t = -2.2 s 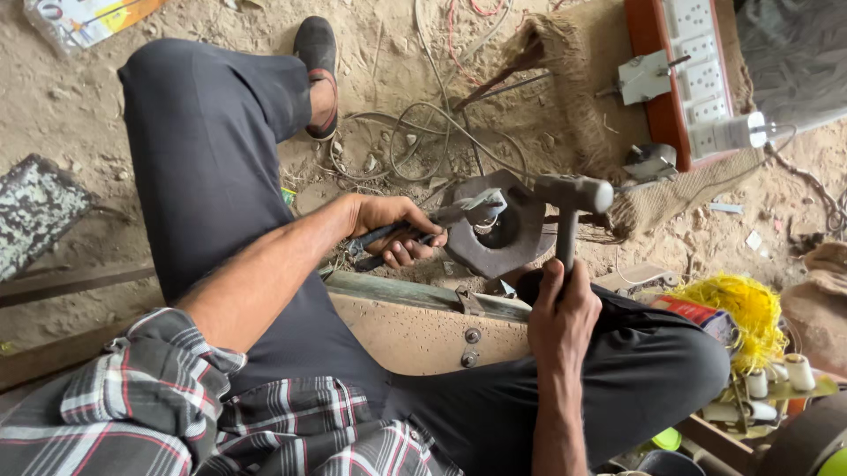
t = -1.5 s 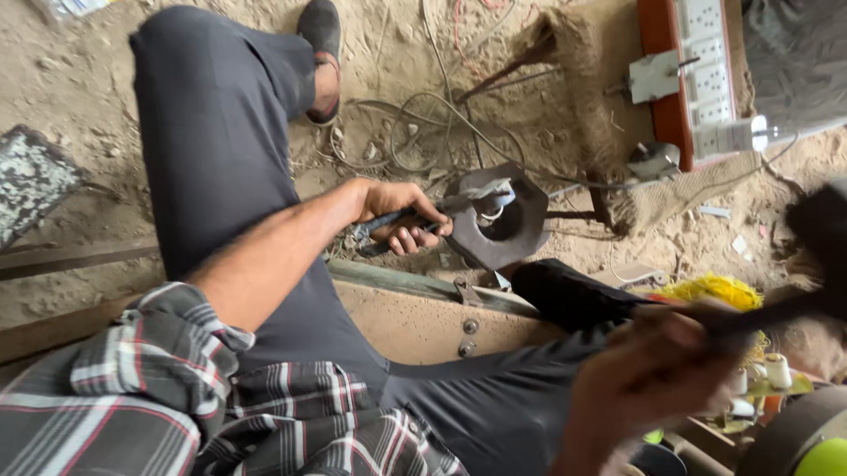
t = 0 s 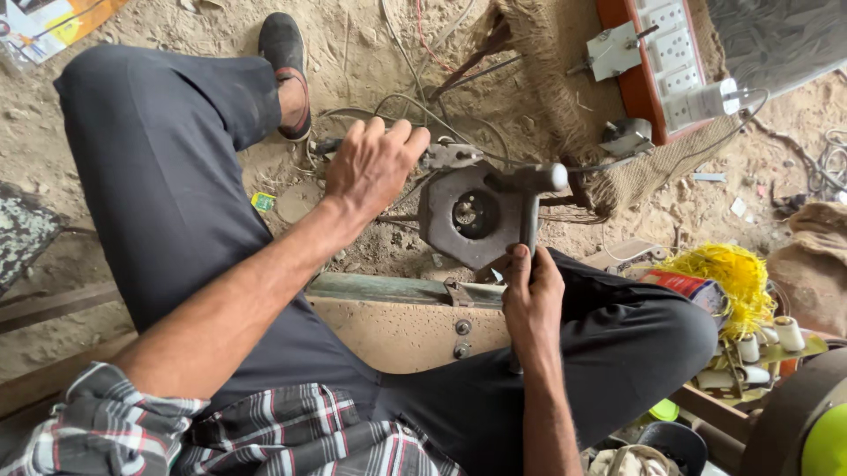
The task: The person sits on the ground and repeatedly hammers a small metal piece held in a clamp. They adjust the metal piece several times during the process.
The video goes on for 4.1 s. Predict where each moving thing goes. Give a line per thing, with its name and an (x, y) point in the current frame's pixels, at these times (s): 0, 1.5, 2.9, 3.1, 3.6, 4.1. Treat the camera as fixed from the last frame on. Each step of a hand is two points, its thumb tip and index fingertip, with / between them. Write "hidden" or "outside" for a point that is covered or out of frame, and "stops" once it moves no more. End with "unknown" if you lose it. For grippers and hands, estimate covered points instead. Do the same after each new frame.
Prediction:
metal ball-peen hammer: (529, 212) (661, 207) (514, 209) stops
locking pliers clamp: (410, 155) (430, 162) (383, 159) (384, 159) (405, 166) (424, 167)
small square silver metal piece: (457, 153) (478, 161) (417, 105) (418, 107) (450, 122) (476, 161)
left hand: (401, 136)/(402, 143) (416, 143)/(419, 149) (409, 177)/(398, 168) (408, 179)/(398, 169) (422, 185)/(415, 180) (419, 194)/(417, 191)
right hand: (522, 244)/(507, 252) (599, 259)/(589, 259) (508, 243)/(505, 248) (498, 244)/(523, 226) (494, 248)/(505, 255) (508, 237)/(511, 245)

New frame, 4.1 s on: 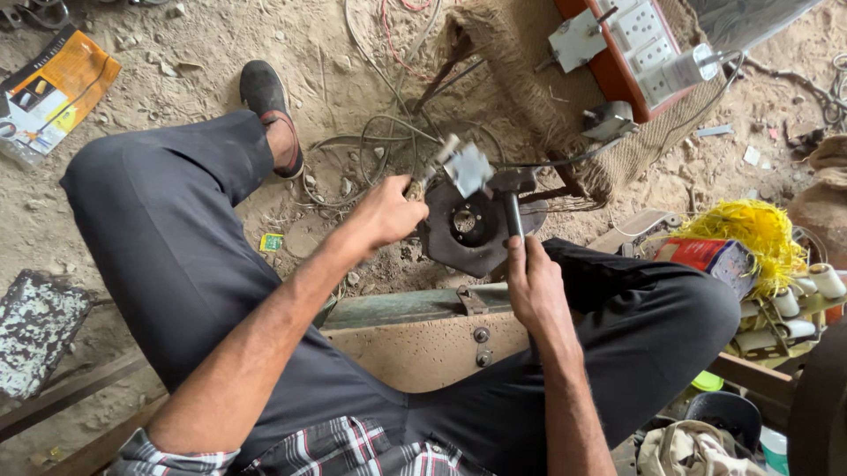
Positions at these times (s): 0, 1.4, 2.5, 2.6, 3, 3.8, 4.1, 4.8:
metal ball-peen hammer: (512, 208) (486, 212) (495, 208) (496, 207) stops
locking pliers clamp: (418, 185) (405, 194) (408, 200) (401, 199) (392, 196) (399, 199) stops
small square silver metal piece: (467, 169) (452, 193) (453, 196) (447, 197) stops
left hand: (418, 213)/(416, 209) (398, 215)/(395, 196) (398, 217)/(390, 199) (396, 217)/(390, 200) (391, 214)/(387, 195) (403, 212)/(390, 207) (404, 212)/(388, 204) (403, 214)/(383, 196)
right hand: (513, 240)/(518, 245) (489, 250)/(493, 235) (491, 243)/(499, 244) (495, 241)/(503, 241) (503, 241)/(511, 244) (498, 249)/(506, 240) stops

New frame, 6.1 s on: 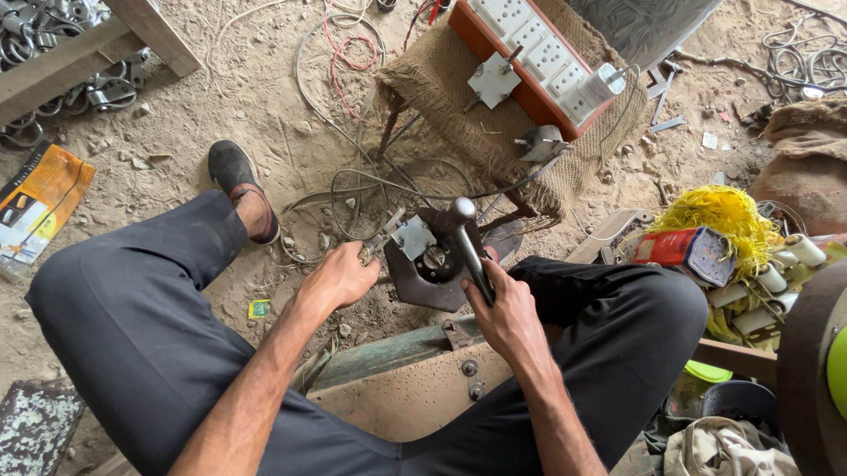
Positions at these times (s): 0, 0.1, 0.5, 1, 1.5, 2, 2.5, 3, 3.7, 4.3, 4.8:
right hand: (466, 283)/(473, 272) (465, 283)/(473, 271) (466, 282)/(474, 274) (466, 282)/(474, 274) (466, 283)/(477, 273) (466, 282)/(476, 269) (466, 282)/(478, 268) (467, 284)/(479, 268) (467, 284)/(478, 267) (468, 282)/(478, 267) (465, 287)/(483, 256)

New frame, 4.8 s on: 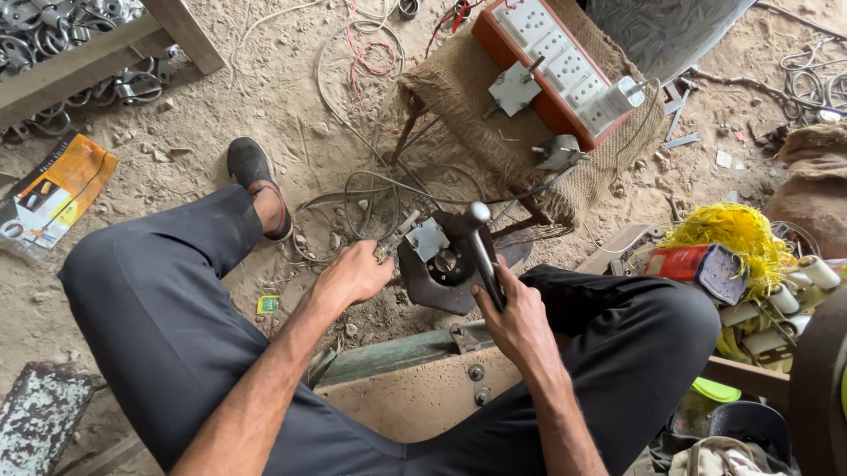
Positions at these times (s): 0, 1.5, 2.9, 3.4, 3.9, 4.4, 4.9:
metal ball-peen hammer: (478, 246) (478, 245) (470, 252) (470, 250) (459, 249) stops
left hand: (388, 260)/(369, 247) (388, 259)/(375, 254) (387, 269)/(378, 265) (379, 264)/(373, 260) (381, 270)/(374, 260) stops
right hand: (475, 288)/(495, 259) (476, 285)/(492, 261) (464, 286)/(480, 279) (473, 282)/(482, 277) (465, 283)/(477, 283) (464, 286)/(475, 286) (465, 276)/(476, 299)

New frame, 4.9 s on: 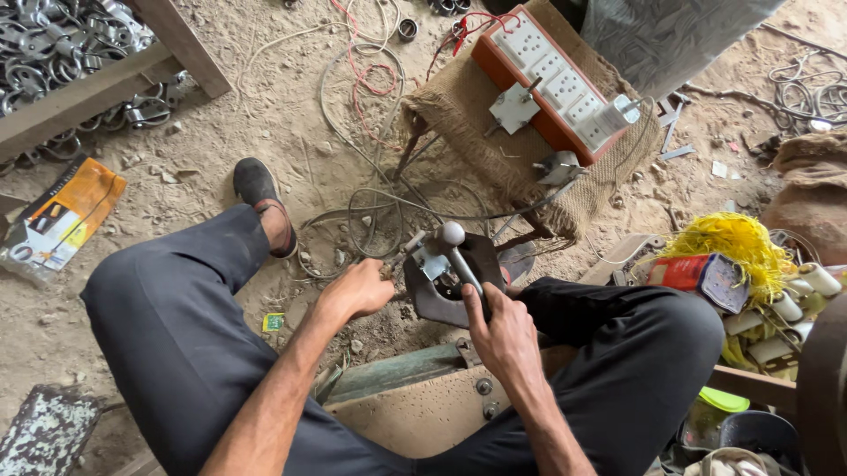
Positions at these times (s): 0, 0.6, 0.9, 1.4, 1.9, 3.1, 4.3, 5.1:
metal ball-peen hammer: (458, 262) (450, 268) (446, 270) (451, 275) (453, 268) (464, 272) (489, 263) (470, 259)
left hand: (379, 290)/(377, 280) (386, 288)/(379, 280) (387, 287)/(379, 274) (385, 290)/(381, 278) (387, 284)/(385, 276) (382, 279)/(375, 261) (393, 282)/(388, 278) (395, 286)/(388, 290)
right hand: (467, 287)/(478, 309) (460, 289)/(477, 310) (457, 290)/(476, 312) (464, 302)/(482, 323) (464, 298)/(480, 315) (471, 296)/(488, 311) (493, 289)/(492, 301) (471, 292)/(472, 308)

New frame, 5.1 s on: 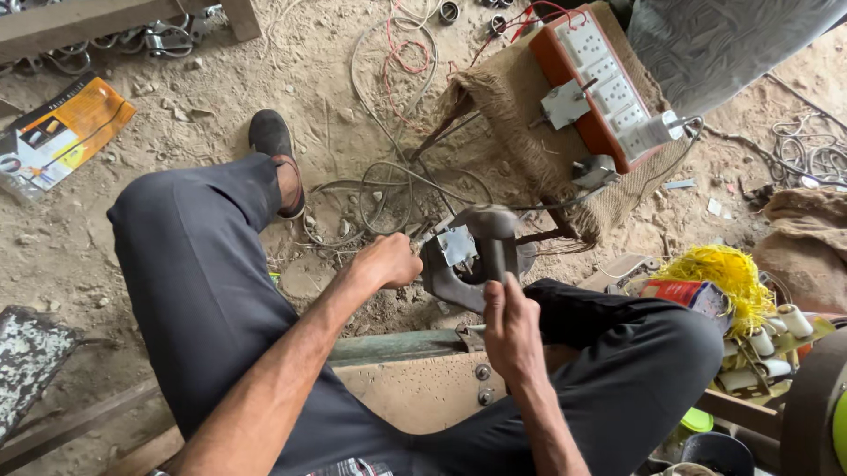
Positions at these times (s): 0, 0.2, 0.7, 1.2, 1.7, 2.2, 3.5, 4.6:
metal ball-peen hammer: (494, 251) (483, 253) (482, 263) (463, 273) (461, 269) (462, 270) (489, 264) (506, 253)
locking pliers clamp: (417, 243) (415, 245) (414, 235) (409, 237) (405, 231) (402, 231) (399, 226) (362, 226)
small square silver metal piece: (457, 245) (455, 250) (447, 241) (450, 230) (449, 223) (445, 223) (437, 219) (379, 182)
left hand: (406, 267)/(396, 270) (408, 269)/(397, 269) (402, 261)/(390, 266) (398, 254)/(393, 253) (395, 248)/(389, 244) (397, 247)/(388, 241) (389, 244)/(384, 252) (381, 240)/(374, 238)
right hand: (491, 284)/(486, 300) (489, 281)/(488, 304) (479, 298)/(481, 306) (470, 306)/(480, 301) (470, 302)/(476, 311) (474, 304)/(478, 319) (490, 294)/(487, 311) (511, 284)/(497, 301)

